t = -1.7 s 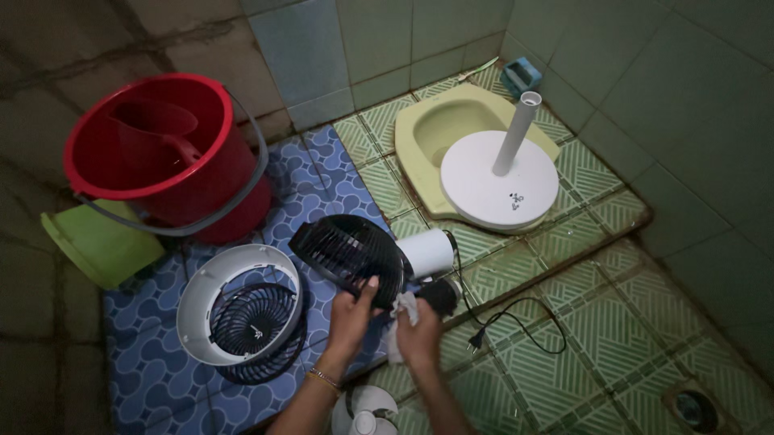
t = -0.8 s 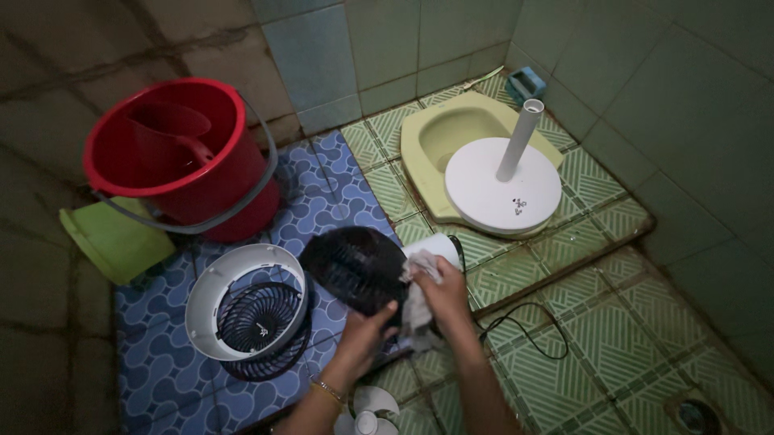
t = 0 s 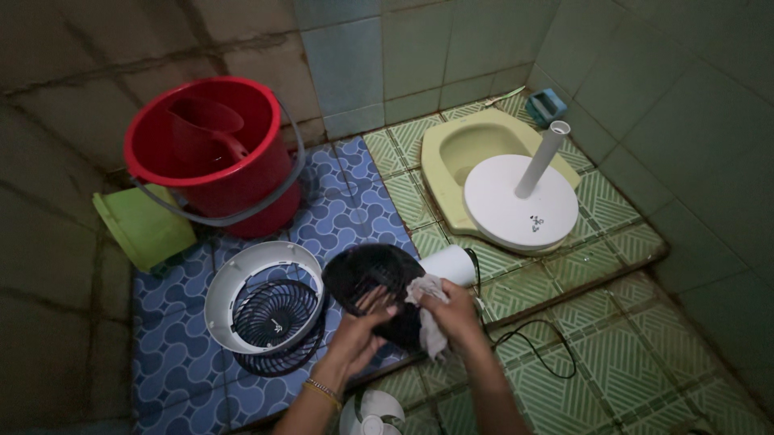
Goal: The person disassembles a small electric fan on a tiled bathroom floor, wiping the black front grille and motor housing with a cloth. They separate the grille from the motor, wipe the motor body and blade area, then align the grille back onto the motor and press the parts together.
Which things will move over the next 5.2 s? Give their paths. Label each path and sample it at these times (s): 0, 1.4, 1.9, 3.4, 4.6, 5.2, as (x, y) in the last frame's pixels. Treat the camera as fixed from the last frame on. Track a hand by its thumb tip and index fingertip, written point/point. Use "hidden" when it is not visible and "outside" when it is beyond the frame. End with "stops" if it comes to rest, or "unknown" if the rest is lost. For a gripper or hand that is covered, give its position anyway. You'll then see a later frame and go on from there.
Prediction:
fan head with black grille and white motor: (387, 288) (406, 285) (404, 282) (390, 281) (389, 276) (386, 272)
light grey cloth: (428, 312) (452, 321) (449, 331) (430, 326) (431, 303) (427, 312)
left hand: (392, 310)/(387, 285) (423, 335)/(421, 311) (423, 331)/(422, 309) (391, 307)/(394, 289) (383, 288)/(388, 274) (381, 288)/(388, 272)
right hand: (417, 294)/(416, 285) (462, 280)/(469, 281) (446, 311)/(444, 303) (427, 301)/(426, 292) (423, 252)/(427, 251) (420, 282)/(422, 275)

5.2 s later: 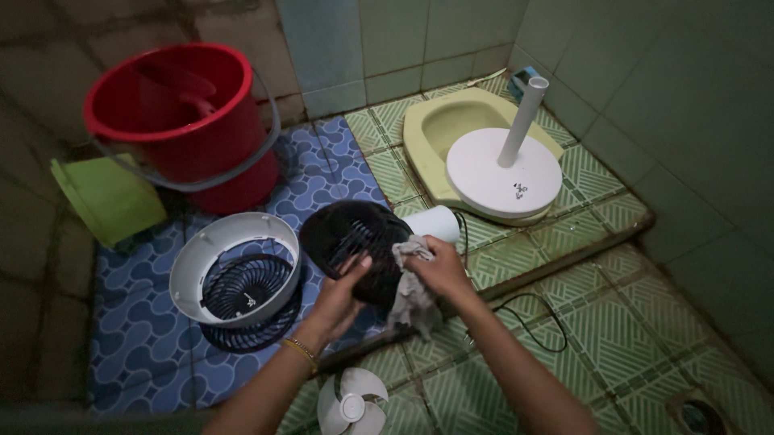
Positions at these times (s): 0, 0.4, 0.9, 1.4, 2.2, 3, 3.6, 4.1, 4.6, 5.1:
left hand: (364, 264)/(372, 251) (373, 275)/(368, 258) (373, 276)/(371, 260) (377, 278)/(373, 263) (378, 276)/(375, 259) (371, 281)/(369, 264) (369, 276)/(370, 261) (362, 280)/(365, 266) stops
right hand: (405, 259)/(407, 253) (406, 233)/(417, 232) (404, 262)/(404, 258) (404, 250)/(411, 244) (405, 233)/(413, 230) (409, 275)/(409, 268) (408, 267)/(415, 257) (410, 277)/(411, 264) (409, 254)/(418, 251) (406, 272)/(410, 266)

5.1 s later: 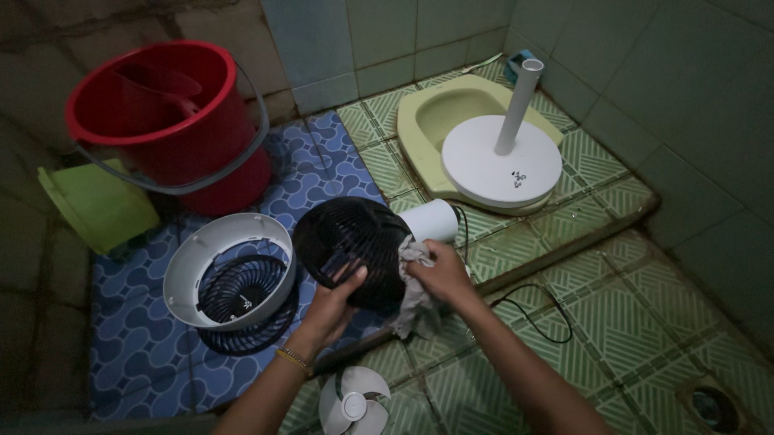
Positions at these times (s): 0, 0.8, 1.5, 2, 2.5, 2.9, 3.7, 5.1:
light grey cloth: (415, 290) (414, 292) (409, 275) (420, 305) (417, 285) (414, 282) (415, 280) (422, 292)
right hand: (406, 267)/(410, 260) (404, 266)/(411, 257) (401, 238)/(408, 235) (416, 280)/(415, 268) (409, 246)/(418, 243) (408, 241)/(419, 235) (405, 234)/(414, 233) (416, 264)/(420, 254)

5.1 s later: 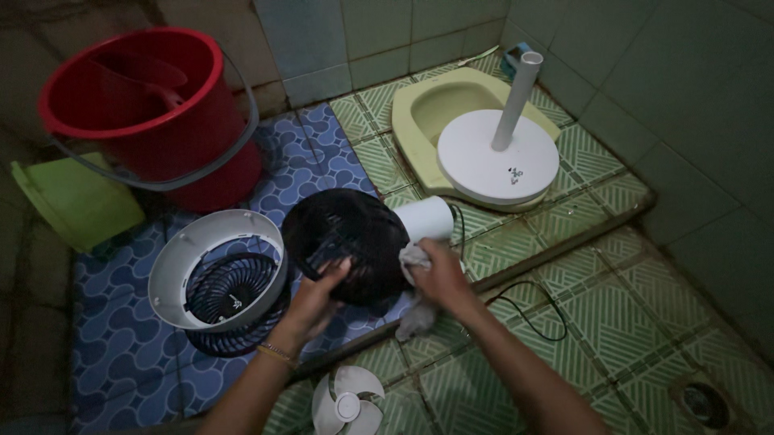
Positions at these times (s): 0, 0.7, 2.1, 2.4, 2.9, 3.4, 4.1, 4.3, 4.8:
light grey cloth: (416, 290) (420, 292) (420, 278) (412, 287) (377, 262) (375, 277) (371, 358) (390, 372) (458, 278)
left hand: (345, 264)/(351, 252) (338, 263)/(345, 253) (330, 259)/(340, 256) (328, 256)/(338, 256) (333, 250)/(344, 250) (355, 248)/(365, 248) (301, 229)/(332, 225) (284, 228)/(321, 223) (265, 226)/(310, 221)
right hand: (410, 262)/(414, 251) (407, 255)/(412, 249) (399, 228)/(407, 223) (407, 261)/(406, 244) (384, 240)/(389, 230) (394, 282)/(387, 263) (381, 349)/(379, 332) (395, 355)/(387, 341) (467, 247)/(474, 229)

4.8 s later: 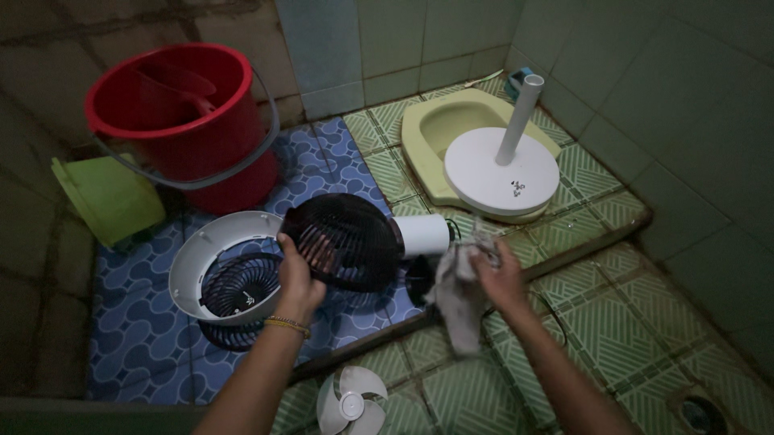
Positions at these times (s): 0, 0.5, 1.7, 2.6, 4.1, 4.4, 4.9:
light grey cloth: (461, 288) (440, 273) (393, 296) (398, 301) (395, 270) (393, 259) (391, 243)
left hand: (278, 230)/(320, 227) (268, 228)/(309, 229) (299, 243)/(306, 245) stops
right hand: (470, 257)/(477, 241) (439, 300)/(435, 278) (386, 308)/(393, 282) (402, 260)/(406, 251) (390, 245)/(394, 229) stops

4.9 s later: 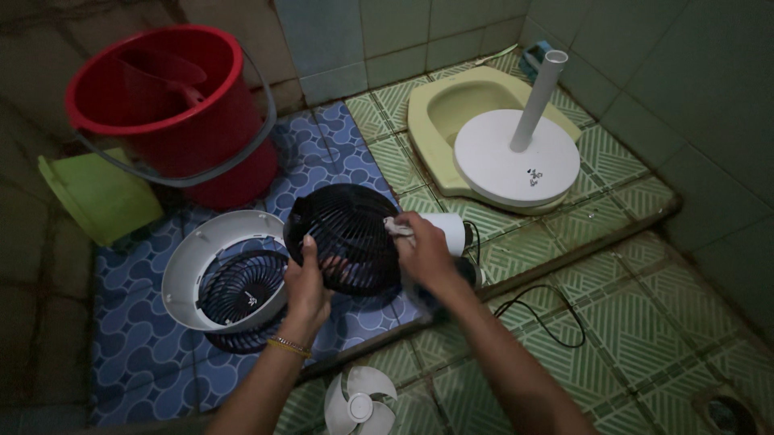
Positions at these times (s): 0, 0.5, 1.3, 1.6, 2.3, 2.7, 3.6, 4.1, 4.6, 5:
light grey cloth: (399, 236) (406, 269) (415, 276) (404, 262) (397, 252) (394, 281) (387, 282) (381, 283) (387, 264) (402, 263)
left hand: (308, 240)/(312, 236) (312, 235)/(320, 236) (313, 241)/(322, 237) (313, 240)/(322, 239) (338, 246)/(314, 232) (340, 245)/(322, 231) (327, 238)/(321, 233) (339, 236)/(328, 226) (346, 235)/(315, 223) (347, 232)/(321, 222)
right hand: (399, 237)/(398, 221) (410, 243)/(410, 232) (422, 251)/(422, 255) (397, 247)/(405, 233) (393, 221)/(393, 214) (398, 260)/(400, 251) (395, 286)/(386, 271) (379, 302)/(377, 277) (385, 286)/(386, 266) (399, 239)/(411, 238)

